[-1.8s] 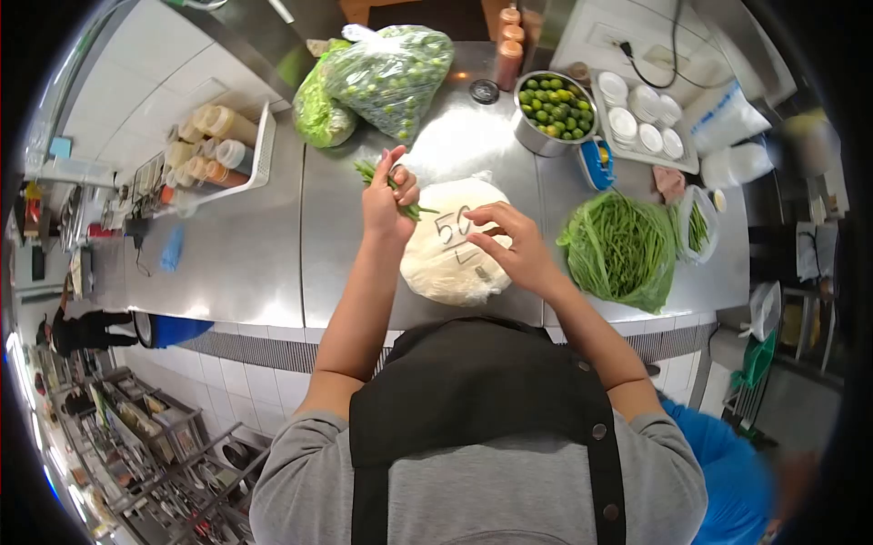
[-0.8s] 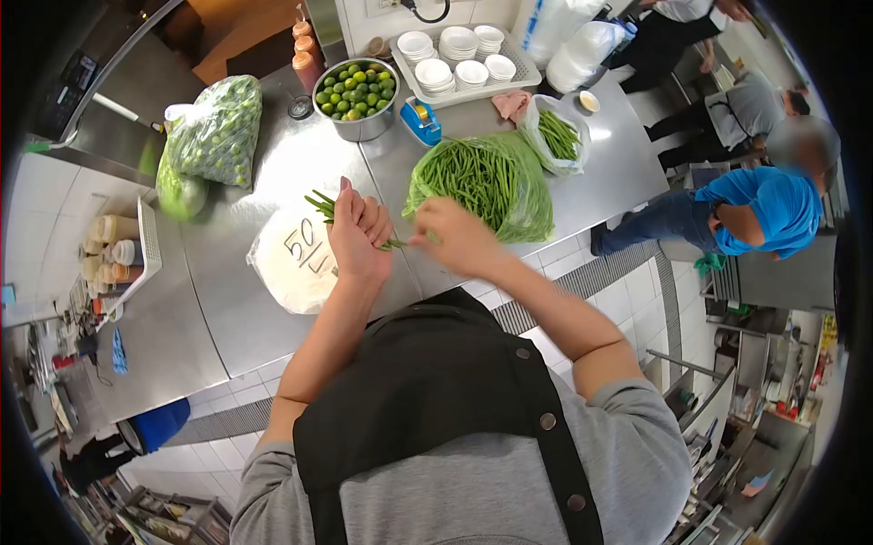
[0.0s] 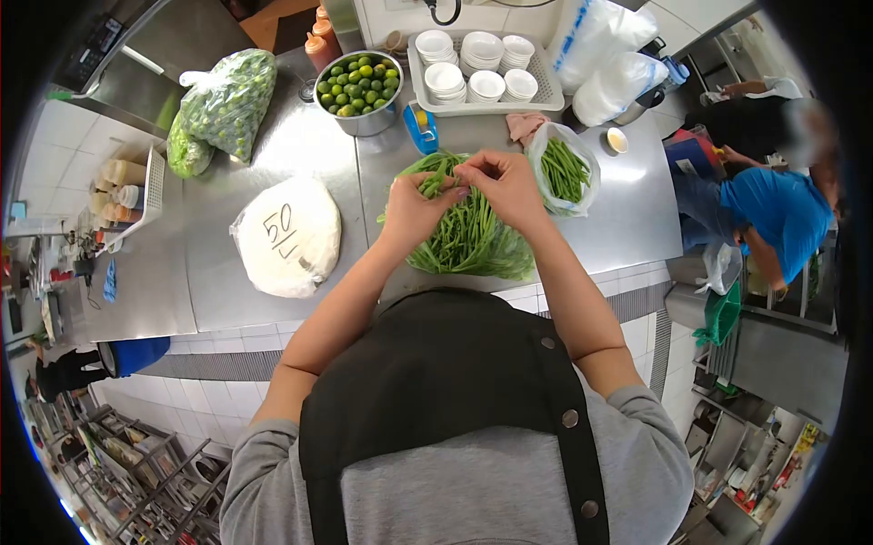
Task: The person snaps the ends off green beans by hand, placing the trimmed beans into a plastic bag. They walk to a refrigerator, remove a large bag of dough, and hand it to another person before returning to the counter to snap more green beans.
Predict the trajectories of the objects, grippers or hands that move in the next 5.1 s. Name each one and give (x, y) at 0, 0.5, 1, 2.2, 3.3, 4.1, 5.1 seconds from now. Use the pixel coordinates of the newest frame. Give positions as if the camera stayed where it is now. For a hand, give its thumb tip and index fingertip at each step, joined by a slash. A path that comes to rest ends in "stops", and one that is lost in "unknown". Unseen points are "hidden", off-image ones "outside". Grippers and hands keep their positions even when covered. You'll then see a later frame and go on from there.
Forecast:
bunch of green beans: (426, 188) (358, 167) (342, 171) (410, 173) (327, 190) (318, 231) (345, 197)
left hand: (463, 193)/(453, 187) (389, 140)/(394, 139) (349, 137)/(360, 136) (431, 179)/(426, 174) (322, 166)/(324, 169) (319, 201)/(325, 223) (373, 181)/(380, 181)
right hand: (461, 173)/(460, 175) (441, 215)/(447, 216) (442, 156)/(440, 170) (437, 154)/(444, 153) (455, 208)/(454, 204) (394, 157)/(386, 154) (435, 162)/(434, 161)

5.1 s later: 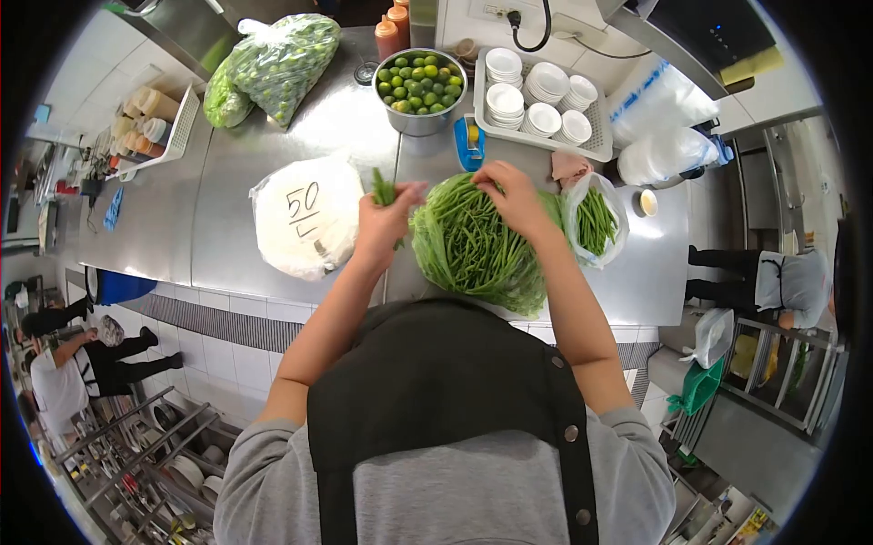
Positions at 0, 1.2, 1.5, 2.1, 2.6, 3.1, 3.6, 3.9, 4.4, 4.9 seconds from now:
bunch of green beans: (385, 196) (396, 188) (389, 186) (370, 201) (403, 200) (459, 200) (406, 179) (395, 175) (385, 197) (386, 200)
left hand: (418, 188)/(424, 189) (441, 185)/(438, 179) (424, 167)/(422, 162) (396, 179)/(396, 173) (436, 196)/(433, 200) (481, 216)/(473, 207) (443, 174)/(442, 172) (426, 160)/(427, 156) (401, 174)/(407, 178) (419, 191)/(421, 182)
right hand: (482, 186)/(480, 184) (486, 222)/(486, 207) (447, 225)/(453, 220) (483, 214)/(485, 210) (479, 202)/(480, 197) (504, 197)/(507, 190) (485, 218)/(483, 215) (460, 218)/(456, 220) (476, 230)/(468, 218) (470, 205)/(472, 197)

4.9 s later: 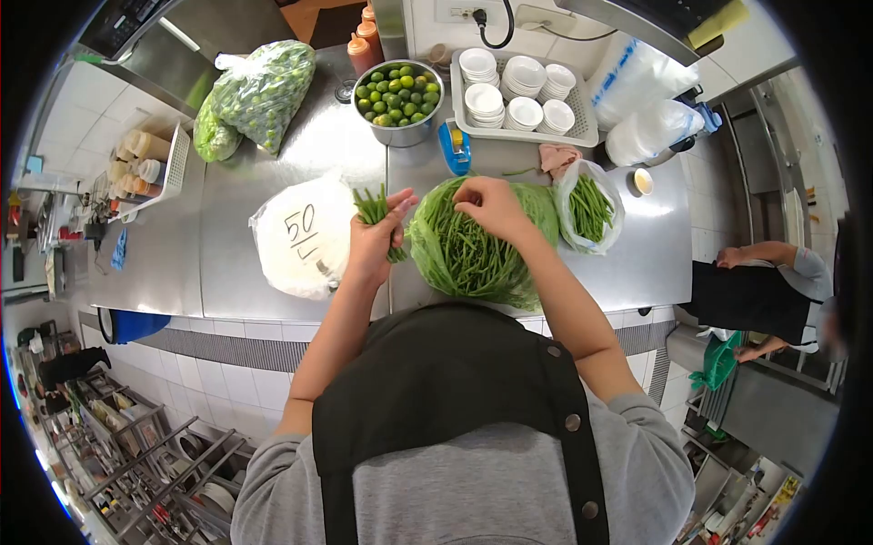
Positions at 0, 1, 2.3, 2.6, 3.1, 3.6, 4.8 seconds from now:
bunch of green beans: (377, 215) (423, 207) (425, 268) (442, 217) (457, 231) (419, 211) (419, 229)
left hand: (406, 203)/(408, 193) (454, 202)/(453, 198) (442, 244)/(435, 270) (475, 221)/(479, 212) (486, 242)/(485, 241) (435, 195)/(447, 191) (442, 216)/(450, 221)
right hand: (460, 209)/(461, 201) (473, 236)/(475, 231) (497, 177)/(493, 163) (500, 220)/(504, 187) (500, 208)/(504, 207) (473, 235)/(471, 232) (490, 239)/(500, 230)

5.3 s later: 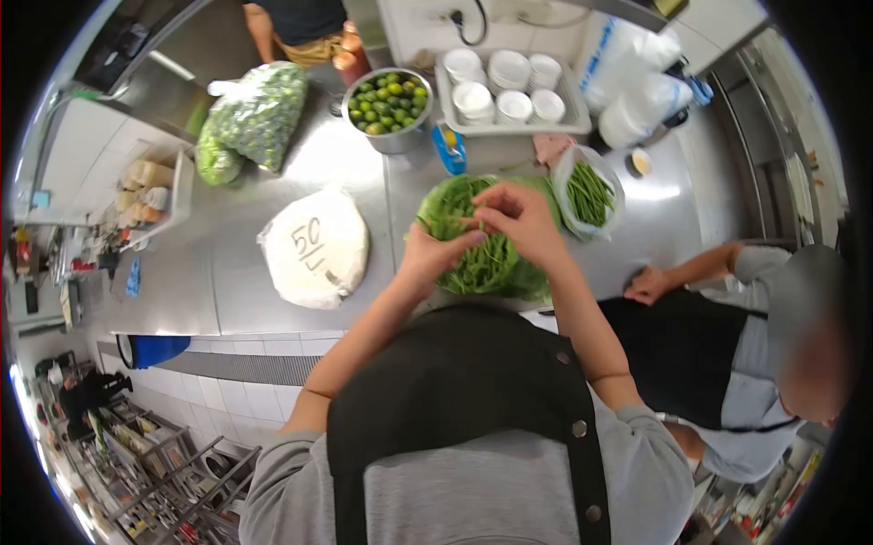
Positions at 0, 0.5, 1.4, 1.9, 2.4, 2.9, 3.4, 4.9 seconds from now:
bunch of green beans: (442, 228) (432, 237) (408, 209) (407, 214) (412, 215) (449, 215) (423, 204) (454, 211)
left hand: (481, 232)/(476, 225) (465, 243)/(460, 238) (439, 200)/(438, 193) (441, 201)/(437, 194) (433, 198)/(432, 211) (485, 221)/(483, 217) (455, 193)/(459, 192) (491, 216)/(488, 199)
right hand: (480, 211)/(480, 209) (475, 213)/(477, 218) (474, 232)/(471, 225) (476, 215)/(490, 215) (469, 252)/(471, 244) (491, 197)/(495, 202) (481, 228)/(479, 234) (494, 201)/(496, 199)

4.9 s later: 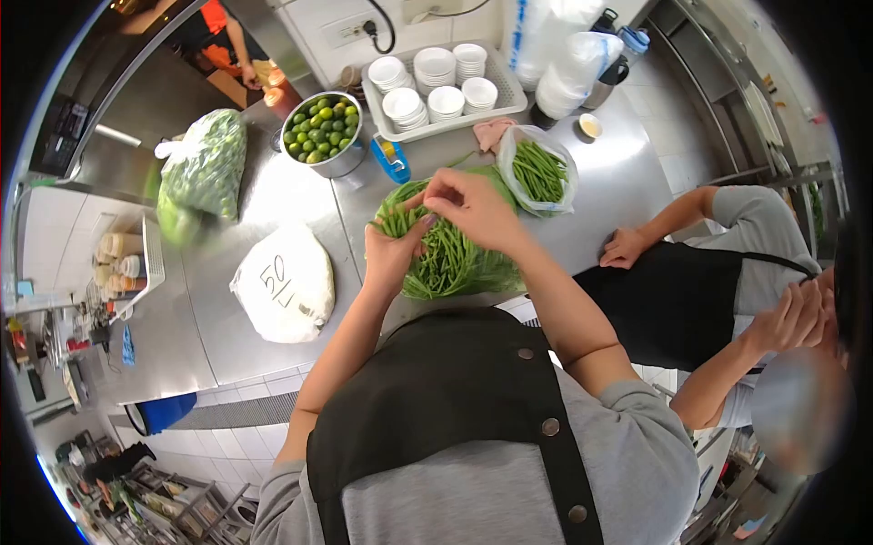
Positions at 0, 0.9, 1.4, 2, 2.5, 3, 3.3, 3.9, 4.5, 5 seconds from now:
bunch of green beans: (396, 222) (391, 223) (397, 230) (370, 240) (362, 218) (354, 209) (347, 212) (365, 223) (361, 224) (351, 219)
left hand: (433, 219)/(428, 203) (423, 221)/(422, 217) (426, 238)/(419, 235) (397, 234)/(404, 236) (379, 197)/(391, 198) (373, 190)/(384, 189) (358, 187)/(371, 186) (378, 201)/(386, 197) (363, 196)/(373, 193) (358, 193)/(365, 189)
right hand: (430, 203)/(433, 201) (430, 191)/(422, 181) (440, 224)/(425, 217) (417, 217)/(416, 212) (397, 181)/(398, 175) (431, 225)/(443, 224) (415, 213)/(412, 214) (419, 218)/(431, 214) (408, 229)/(407, 229) (424, 264)/(436, 253)

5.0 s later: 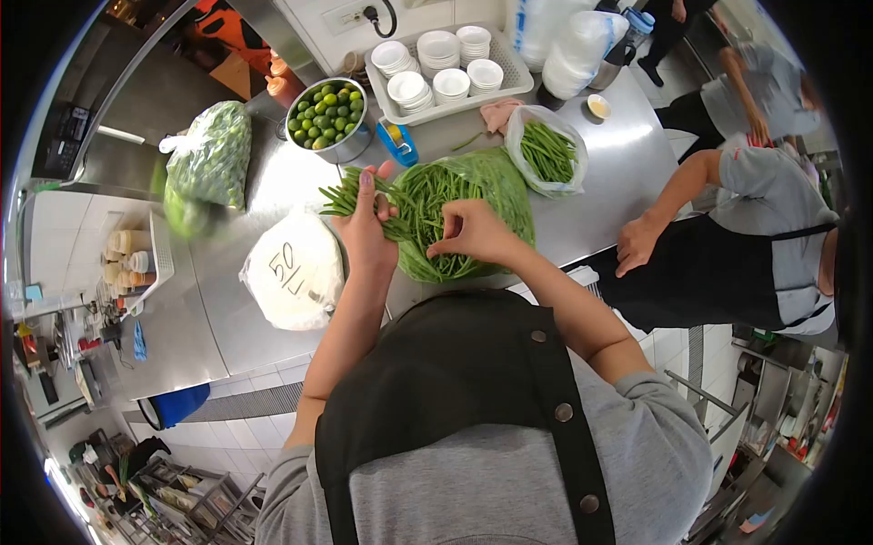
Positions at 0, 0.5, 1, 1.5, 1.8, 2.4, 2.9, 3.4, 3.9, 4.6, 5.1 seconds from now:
bunch of green beans: (357, 202) (363, 208) (396, 249) (409, 264) (408, 262) (407, 206) (408, 200) (402, 190) (398, 197) (403, 186) (351, 174)
left hand: (364, 175)/(371, 171) (370, 182)/(376, 177) (405, 227)/(414, 222) (432, 247)/(435, 252) (435, 245)/(429, 251) (442, 207)/(437, 194) (444, 197)/(437, 189) (446, 190)/(434, 184) (430, 201)/(426, 195) (437, 180)/(438, 175) (381, 148)/(374, 153)
right hand: (433, 245)/(444, 235) (421, 227)/(425, 225) (472, 205)/(480, 208) (473, 211)/(469, 215) (475, 216)/(474, 218) (449, 188)/(444, 183) (456, 188)/(444, 181) (453, 178)/(441, 170) (448, 183)/(438, 173) (461, 172)/(464, 171) (464, 168)/(452, 168)

